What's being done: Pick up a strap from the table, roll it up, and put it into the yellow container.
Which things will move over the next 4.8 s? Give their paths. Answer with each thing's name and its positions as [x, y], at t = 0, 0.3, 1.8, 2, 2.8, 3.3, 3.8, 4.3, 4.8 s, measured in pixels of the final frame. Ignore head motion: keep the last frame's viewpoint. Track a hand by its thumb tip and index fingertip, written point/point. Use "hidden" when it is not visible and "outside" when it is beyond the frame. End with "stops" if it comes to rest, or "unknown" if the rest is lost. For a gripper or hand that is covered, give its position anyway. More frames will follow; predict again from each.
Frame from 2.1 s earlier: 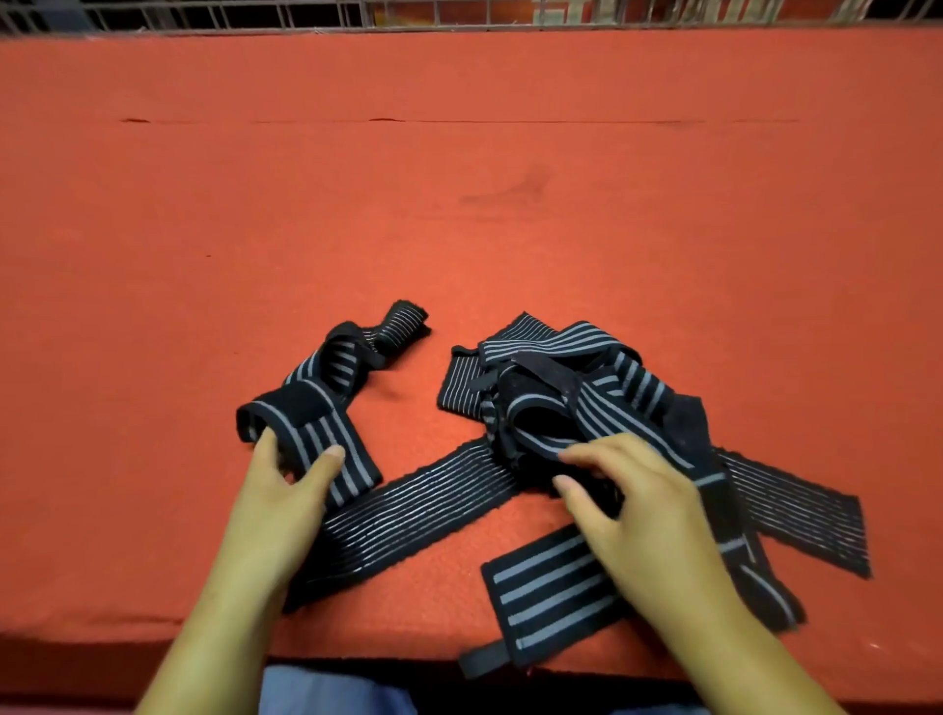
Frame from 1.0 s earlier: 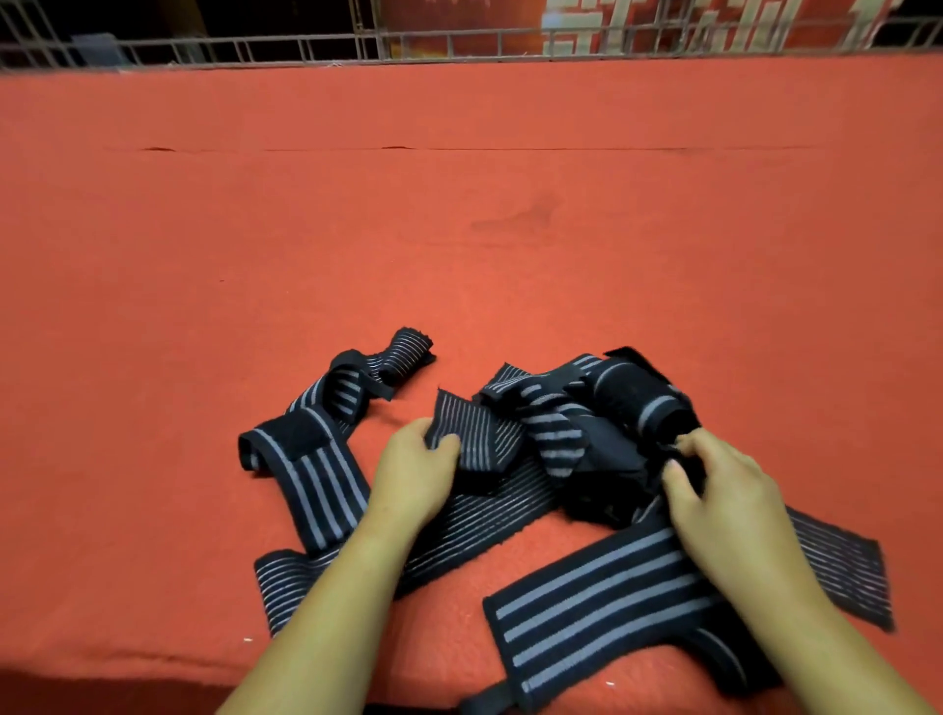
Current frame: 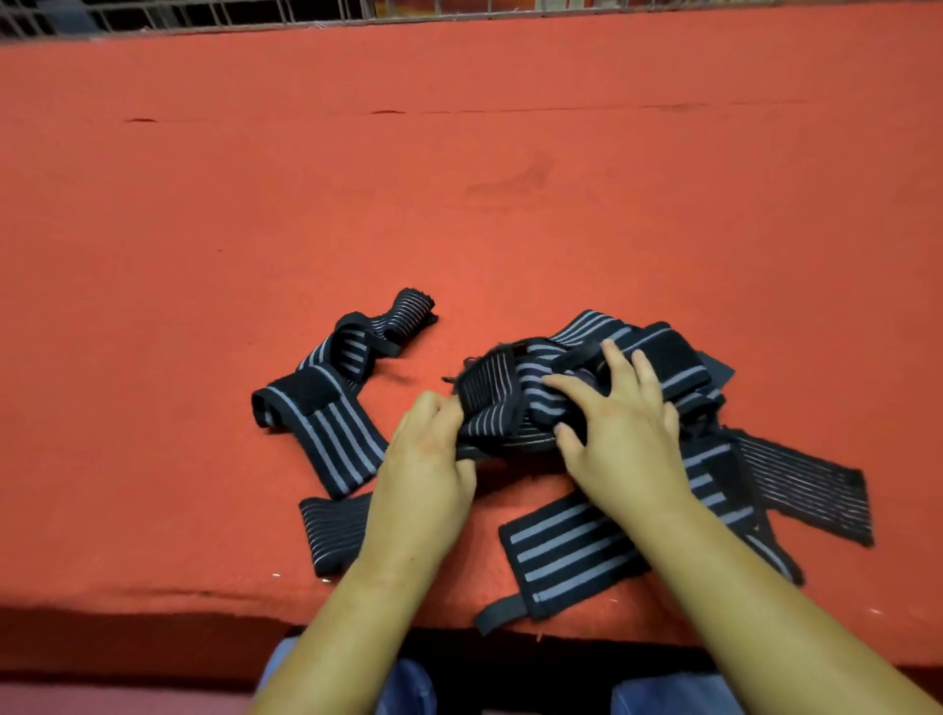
black strap with thin white stripes: [464, 435] [384, 399] [364, 535] [413, 566] outside outside outside outside outside
bunch of black straps with wide grey stripes: [634, 427] [633, 427] [629, 455] stops
left hand: [447, 467]/[475, 435] [373, 427]/[381, 406] unknown
right hand: [555, 425]/[544, 372] [597, 439]/[570, 395] [421, 614]/[426, 531] [473, 620]/[470, 570] outside outside outside outside outside

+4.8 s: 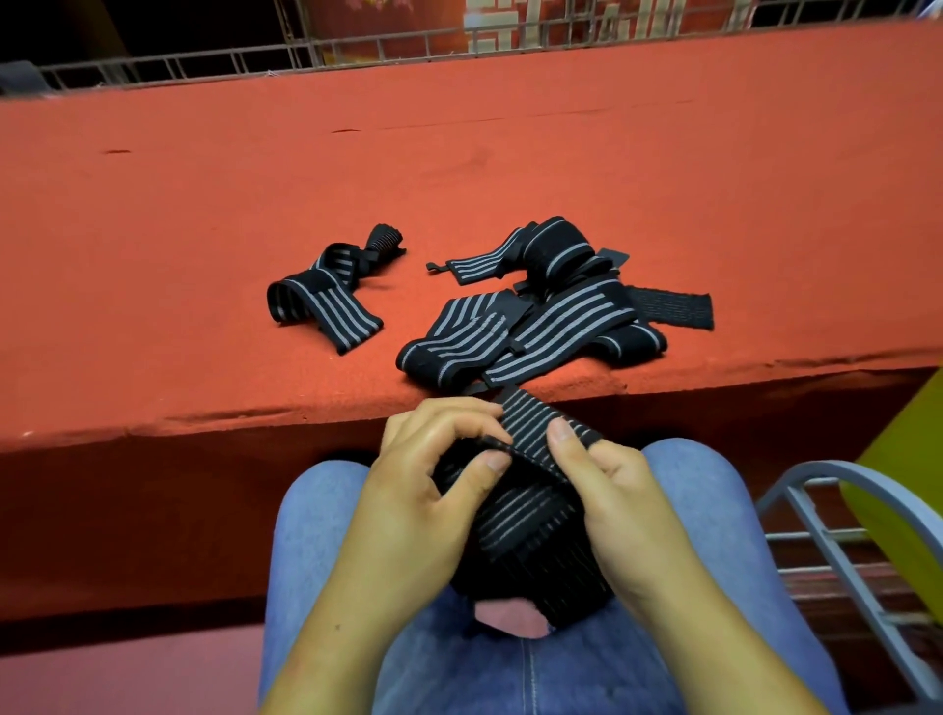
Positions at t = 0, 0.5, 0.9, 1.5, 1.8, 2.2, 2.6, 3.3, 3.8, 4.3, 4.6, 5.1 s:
black strap with thin white stripes: [528, 494] [530, 487] [491, 528] [450, 424] [498, 455] [535, 448] [515, 463] [488, 487] [507, 516] [498, 488] [493, 498] [510, 497]
left hand: [504, 453]/[513, 443] [424, 396]/[472, 427] [473, 424]/[498, 411] [408, 379]/[369, 305] [456, 401]/[454, 351] [512, 428]/[503, 379] [497, 426]/[477, 383] [483, 451]/[489, 390] [495, 465]/[500, 399] [457, 425]/[449, 380] [415, 388]/[416, 347] [482, 413]/[487, 399]
right hand: [553, 419]/[525, 464] [537, 446]/[538, 444] [495, 555]/[521, 574] [560, 454]/[560, 462] [624, 387]/[584, 371] [586, 407]/[550, 374] [544, 431]/[515, 398] [517, 490]/[491, 448] [514, 489]/[536, 498] [590, 423]/[576, 443] [616, 416]/[594, 408] [536, 435]/[507, 409]

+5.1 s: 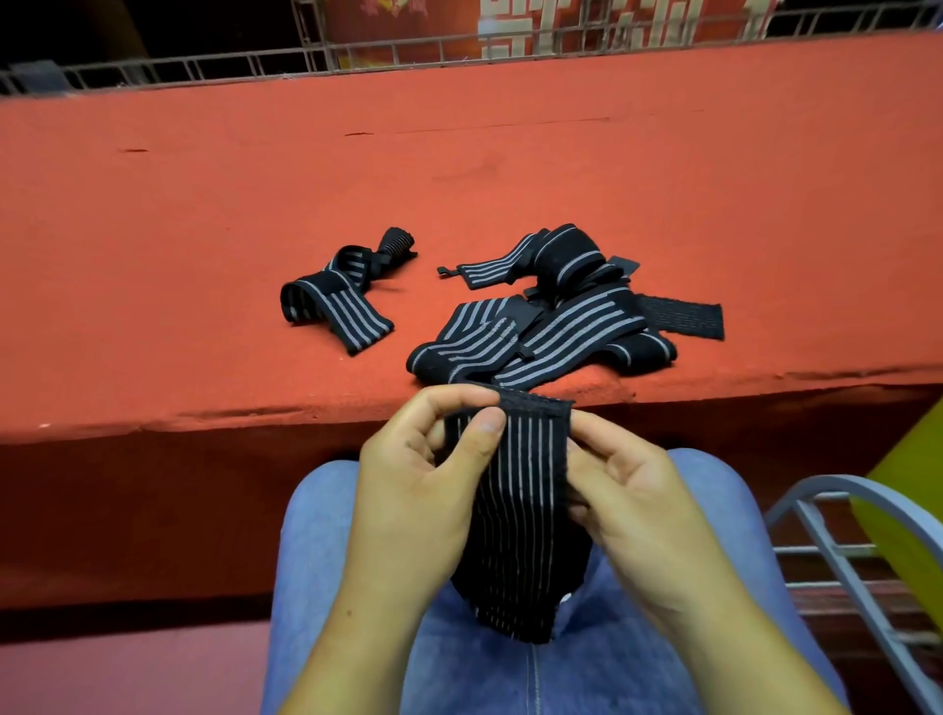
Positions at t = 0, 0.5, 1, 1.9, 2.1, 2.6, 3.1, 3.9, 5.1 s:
black strap with thin white stripes: [519, 501] [519, 500] [526, 498] [527, 495] [534, 491] [538, 494] [539, 486] [533, 477] [545, 477]
left hand: [493, 417]/[498, 404] [496, 411]/[495, 397] [488, 415]/[492, 410] [506, 432]/[514, 421] [515, 442]/[517, 410] [507, 436]/[522, 427] [515, 449]/[512, 400] [502, 436]/[508, 401] [514, 449]/[526, 398]
right hand: [546, 441]/[517, 414] [542, 439]/[507, 421] [554, 433]/[527, 458] [550, 440]/[532, 439] [560, 434]/[535, 434] [559, 447]/[537, 436] [564, 433]/[535, 429] [573, 412]/[521, 449] [563, 423]/[542, 426]

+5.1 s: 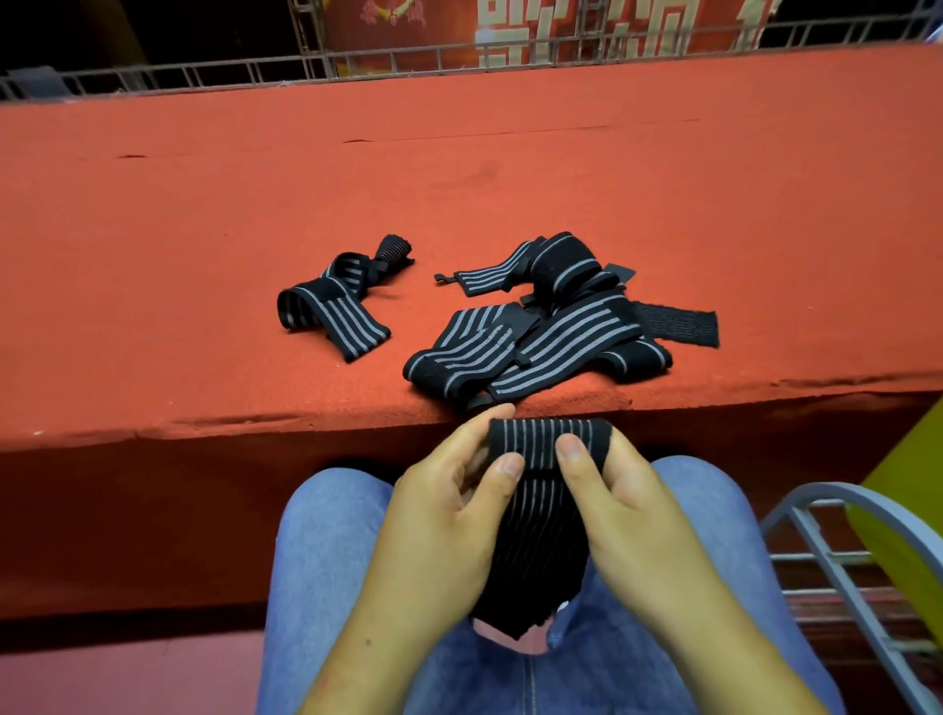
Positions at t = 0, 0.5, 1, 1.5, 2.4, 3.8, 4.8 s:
left hand: [510, 458]/[521, 407] [515, 458]/[528, 434] [492, 456]/[519, 429] [533, 459]/[490, 375] [522, 461]/[525, 426] [521, 461]/[517, 410] [537, 485]/[536, 421]
right hand: [558, 432]/[537, 435] [558, 435]/[533, 437] [576, 416]/[520, 443] [552, 448]/[520, 428] [558, 439]/[521, 441] [558, 442]/[529, 427] [566, 439]/[532, 431]

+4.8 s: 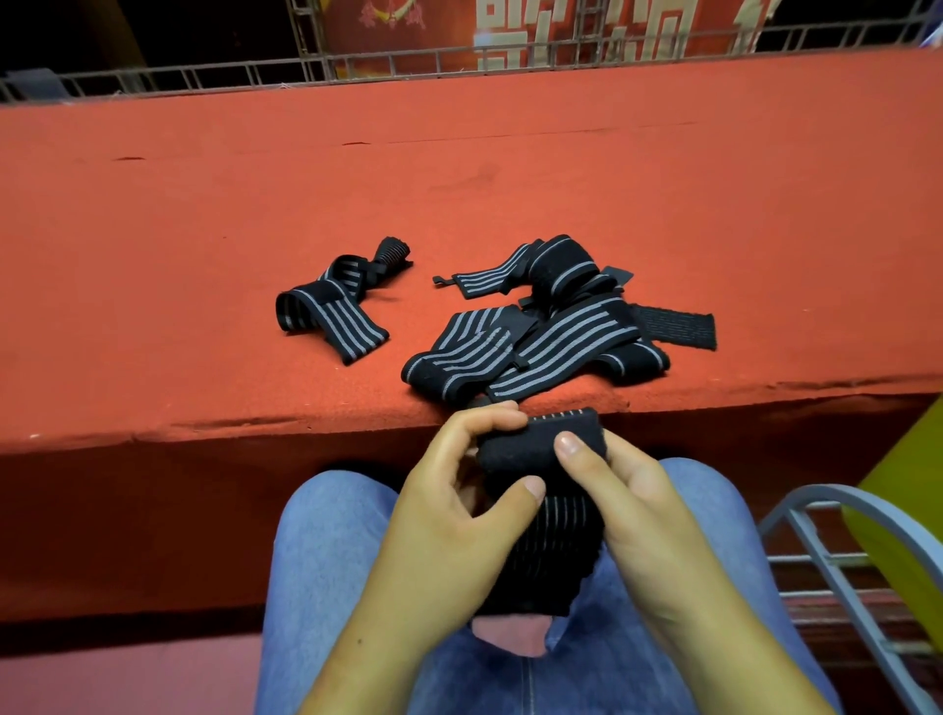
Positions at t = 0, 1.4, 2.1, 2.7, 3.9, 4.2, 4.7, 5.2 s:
black strap with thin white stripes: [542, 475] [533, 472] [541, 473] [542, 472] [546, 470] [549, 469] [543, 460] [540, 454]
left hand: [534, 487]/[533, 424] [508, 457]/[503, 414] [540, 474]/[497, 387] [522, 456]/[521, 416] [510, 493]/[528, 430] [534, 466]/[517, 412] [529, 465]/[514, 416] [518, 473]/[510, 414]
right hand: [562, 442]/[529, 433] [553, 444]/[520, 448] [558, 448]/[521, 441] [553, 441]/[526, 430] [568, 443]/[527, 438] [581, 470]/[541, 441] [549, 451]/[533, 437] [568, 441]/[534, 426]

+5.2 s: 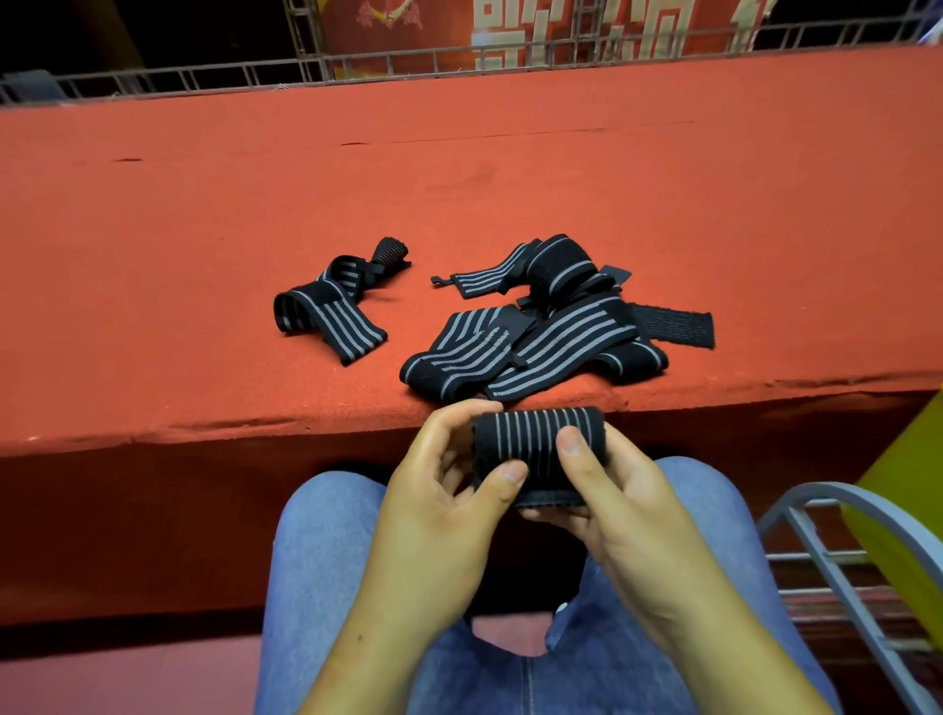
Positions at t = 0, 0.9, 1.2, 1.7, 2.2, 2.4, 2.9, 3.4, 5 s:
black strap with thin white stripes: [538, 453] [556, 459] [591, 454] [664, 409] outside outside outside outside hidden
left hand: [516, 472]/[507, 413] [537, 472]/[533, 424] [573, 466]/[570, 412] [666, 424]/[654, 349] outside/[933, 246] outside outside outside [873, 392]/[893, 352]
right hand: [565, 440]/[532, 425] [553, 480]/[554, 433] [589, 460]/[581, 422] [667, 435]/[650, 402] [923, 347]/[917, 351] outside outside outside unknown

